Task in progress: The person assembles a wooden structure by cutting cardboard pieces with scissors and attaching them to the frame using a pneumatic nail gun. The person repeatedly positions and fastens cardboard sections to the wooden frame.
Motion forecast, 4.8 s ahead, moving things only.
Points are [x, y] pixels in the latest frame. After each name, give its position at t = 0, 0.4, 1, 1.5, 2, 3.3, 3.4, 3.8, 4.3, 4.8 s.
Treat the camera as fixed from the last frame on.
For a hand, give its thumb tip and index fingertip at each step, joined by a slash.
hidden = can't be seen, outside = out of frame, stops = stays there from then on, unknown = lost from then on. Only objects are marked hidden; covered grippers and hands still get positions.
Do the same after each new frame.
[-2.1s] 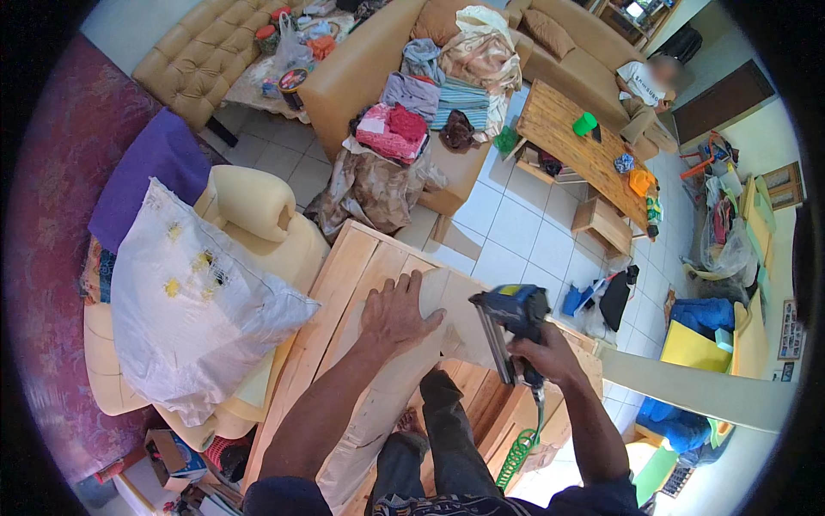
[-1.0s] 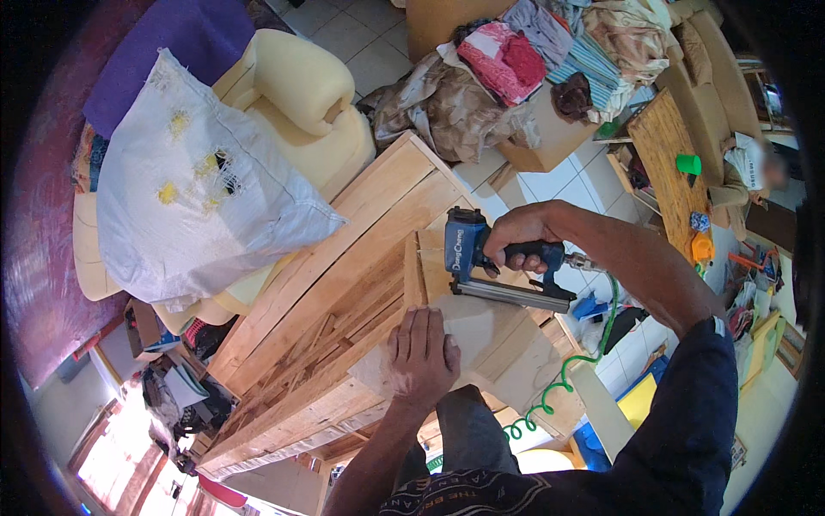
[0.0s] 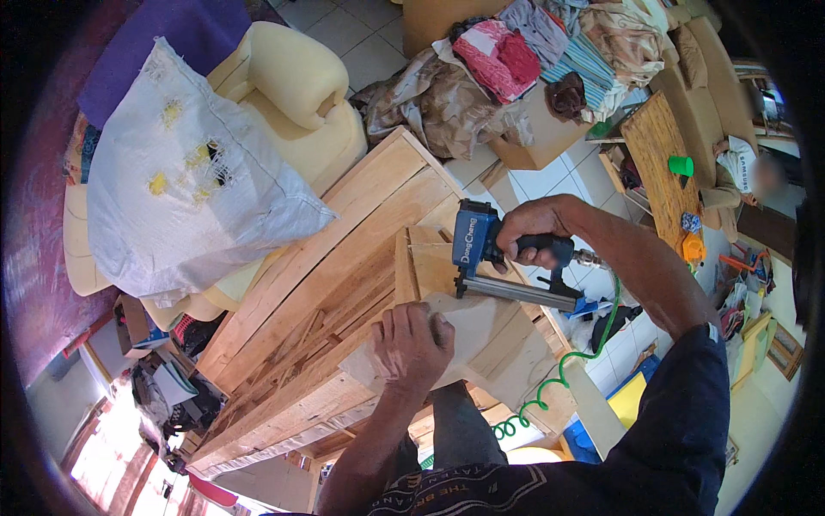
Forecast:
blue pneumatic nail gun with green hose: [500, 254] [523, 253] [579, 294] [546, 339] [525, 370] [548, 406] [559, 402] [551, 369] [393, 433] [329, 476]
left hand: [436, 320]/[423, 310] [433, 317]/[421, 308] [499, 301]/[489, 293] [494, 294]/[484, 294] [489, 288]/[476, 288] [515, 340]/[528, 319] [522, 338]/[527, 321] [338, 358]/[317, 332] [293, 377]/[304, 381] [265, 403]/[255, 392]
right hand: [509, 260]/[509, 271] [528, 259]/[526, 271] [590, 320]/[578, 319] [542, 362]/[533, 361] [512, 393]/[509, 394] [534, 424]/[531, 412] [543, 421]/[543, 403] [544, 382]/[544, 377] [393, 438]/[401, 438] [333, 481]/[342, 484]

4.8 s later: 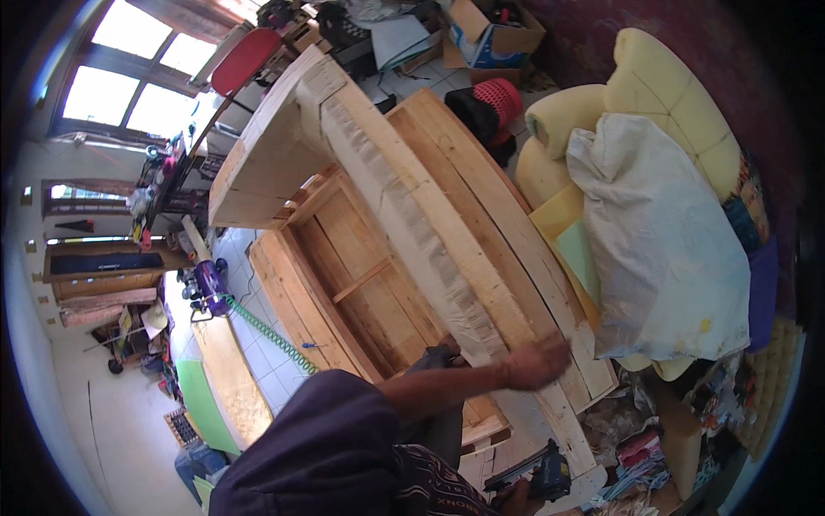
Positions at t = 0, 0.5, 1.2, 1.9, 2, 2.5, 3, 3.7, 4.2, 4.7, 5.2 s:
blue pneumatic nail gun with green hose: [539, 475] [523, 430] [384, 292] [360, 42] [351, 28] [345, 51] [350, 52] [342, 53] [366, 70] [286, 160] [239, 319]
left hand: [556, 373]/[564, 359] [501, 302]/[511, 274] [334, 63]/[335, 66] [328, 66]/[328, 70] [326, 69]/[326, 73] [316, 74]/[315, 80] [312, 75]/[312, 79] [303, 71]/[301, 63] [307, 79]/[311, 80] [305, 70]/[310, 67] [277, 121]/[283, 103]
right hand: [531, 478]/[525, 482] [512, 439]/[508, 445] [369, 302]/[369, 308] [350, 45]/[361, 49] [344, 30]/[350, 35] [341, 52]/[342, 58] [347, 51]/[347, 58] [337, 53]/[339, 60] [348, 72]/[363, 79] [270, 159]/[289, 169] [228, 308]/[228, 318]

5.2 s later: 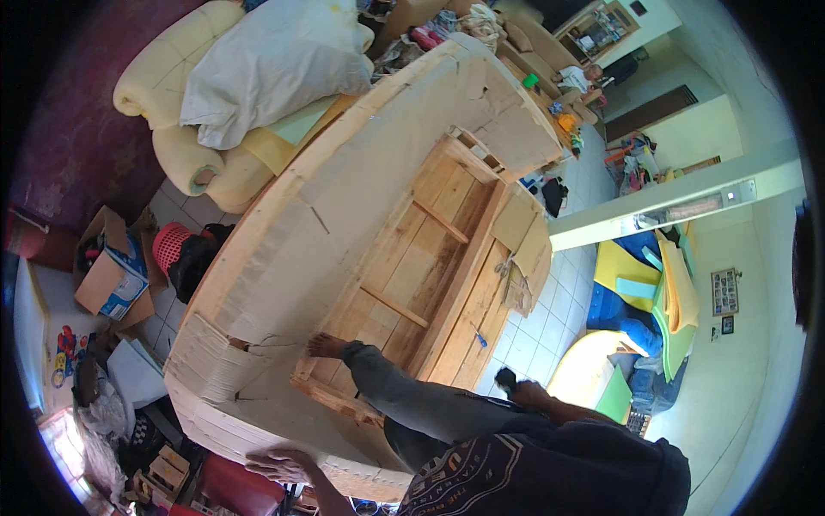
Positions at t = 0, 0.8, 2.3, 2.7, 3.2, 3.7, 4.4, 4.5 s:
blue pneumatic nail gun with green hose: [508, 382] hidden [561, 314] [578, 327] [568, 352] [565, 349] [536, 325] [533, 325]
flattened Facial Tissue cardboard box: [526, 245] [526, 245] [532, 246] [574, 236] [597, 300] [539, 304] [551, 297] [551, 297]
left hand: [268, 452]/[245, 457] [283, 437]/[261, 446] [500, 233]/[495, 238] [577, 256]/[574, 255] [633, 302]/[631, 303] [498, 293]/[489, 286] [512, 295]/[505, 288] [512, 296]/[507, 289]
right hand: [507, 397]/[516, 395] [537, 428]/[539, 429] [550, 339]/[548, 344] [563, 350]/[560, 359] [550, 379]/[544, 379] [546, 374]/[542, 377] [520, 349]/[523, 346] [518, 341]/[523, 341]

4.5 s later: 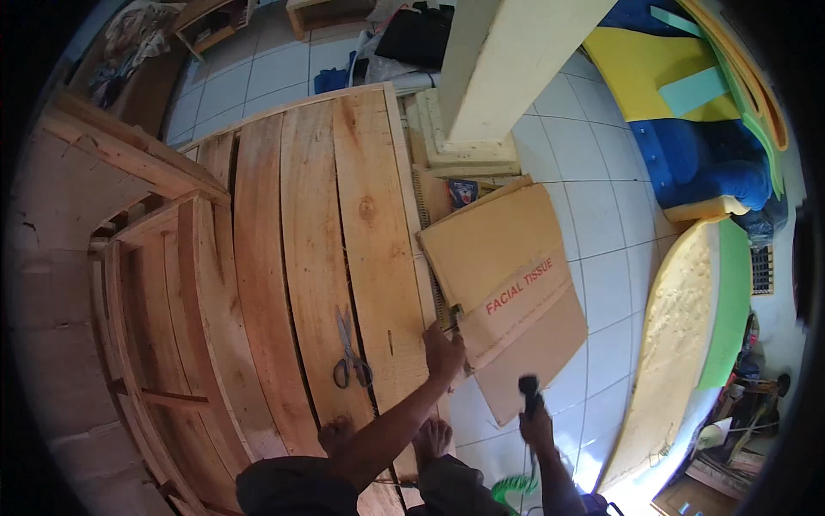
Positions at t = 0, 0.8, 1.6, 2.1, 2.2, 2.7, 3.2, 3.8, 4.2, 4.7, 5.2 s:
blue pneumatic nail gun with green hose: [530, 395] [567, 310] stops
Mama printed cardboard box (main piece): [441, 206] [443, 269] [482, 263] [352, 272] [342, 282] [338, 275] [455, 251] [538, 303] [551, 287] [531, 275] [440, 393]
left hand: [458, 338]/[440, 325] [468, 346]/[445, 345] [461, 362]/[473, 366] [274, 357]/[300, 310] [273, 361]/[299, 313] [309, 333]/[329, 298] [432, 270]/[444, 269] [465, 309]/[459, 293] [472, 261]/[452, 243] [554, 273]/[514, 241] [468, 452]/[464, 441]
right hand: [521, 414]/[537, 397] [488, 363]/[500, 335] [485, 334]/[478, 322] [464, 353]/[450, 334] [461, 348]/[444, 332] [434, 371]/[414, 383] [442, 348]/[449, 348] [554, 387]/[558, 365] [557, 419]/[554, 395] [487, 403]/[489, 388] [473, 464]/[517, 424]

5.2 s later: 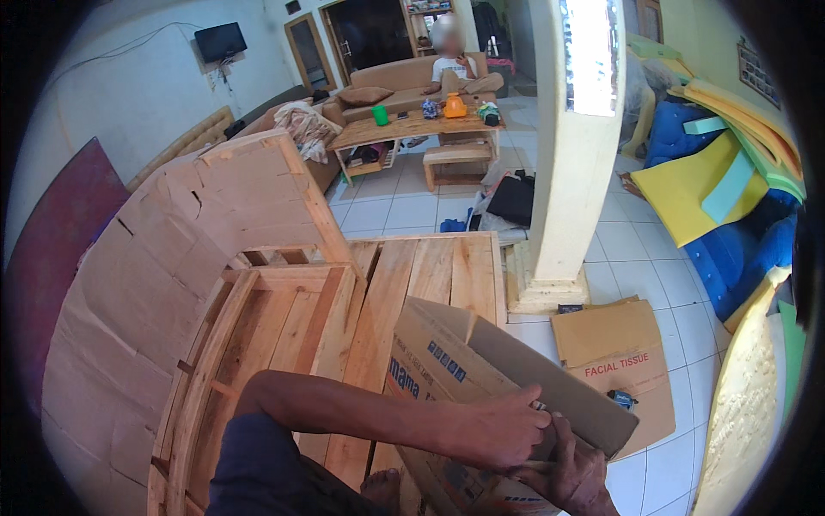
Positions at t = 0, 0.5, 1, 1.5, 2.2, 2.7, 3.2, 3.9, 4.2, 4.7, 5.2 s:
Mama printed cardboard box (main piece): [496, 400] [479, 415] [509, 392] [488, 395] [478, 404] [432, 381] [406, 447] [320, 336] [428, 372] [482, 378] [488, 408]
torn half of Mama cardboard box with printed flap: hidden hidden hidden hidden hidden [570, 420] [602, 433] [642, 442] [620, 411] stops
left hand: [509, 460]/[508, 449] [464, 512]/[444, 497] [309, 395]/[318, 400] [335, 341]/[343, 338] [481, 361]/[476, 342] [487, 395]/[494, 368] [496, 449]/[493, 413] [263, 312]/[245, 275] [375, 351]/[361, 312] [441, 405]/[453, 327] [453, 403]/[467, 396]
right hand: [511, 474]/[553, 420] outside/[571, 507] [706, 411]/[701, 426] [621, 415]/[625, 405] [519, 357]/[527, 354] [566, 358]/[571, 377] [581, 351]/[590, 365] [705, 387]/[714, 387] [544, 361]/[573, 315] [521, 350]/[509, 355] [547, 375]/[529, 394]

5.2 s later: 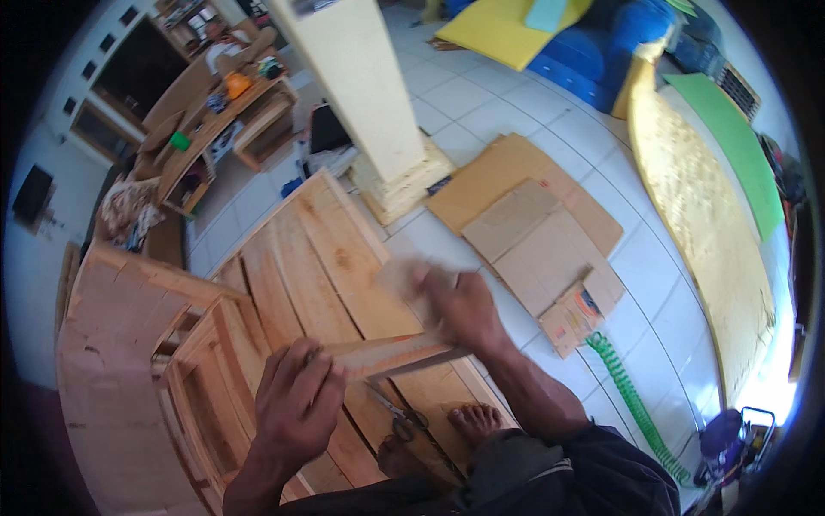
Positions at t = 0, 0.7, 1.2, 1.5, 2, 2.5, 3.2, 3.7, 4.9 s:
blue pneumatic nail gun with green hose: [549, 241] [549, 241] [549, 241] [549, 241] [544, 254] [495, 322] [73, 112] [59, 213] [68, 257]
Mama printed cardboard box (main piece): [380, 356] [280, 354] [271, 394] [297, 394] [297, 423] [140, 327] [105, 267] [108, 272] [91, 266]
torn half of Mama cardboard box with printed flap: [544, 262] [544, 262] [553, 232] [586, 164] [586, 164] [586, 164] hidden hidden hidden
small cardboard scrap: [406, 277] [495, 357] [495, 357] [495, 357] [495, 357] [495, 357] hidden hidden hidden
left hand: [334, 380]/[335, 368] [147, 370]/[155, 374] [179, 415]/[173, 404] [193, 423]/[197, 415] [193, 437]/[190, 431] [124, 425]/[140, 409] [112, 264]/[120, 276] [100, 311]/[114, 318] [95, 308]/[99, 326]
right hand: [425, 279]/[425, 306] [589, 288]/[604, 300] [631, 226]/[625, 234] [578, 265]/[584, 260] [552, 275]/[560, 254] [512, 356]/[515, 334] [116, 96]/[122, 89] [87, 202]/[93, 198] [92, 247]/[99, 243]

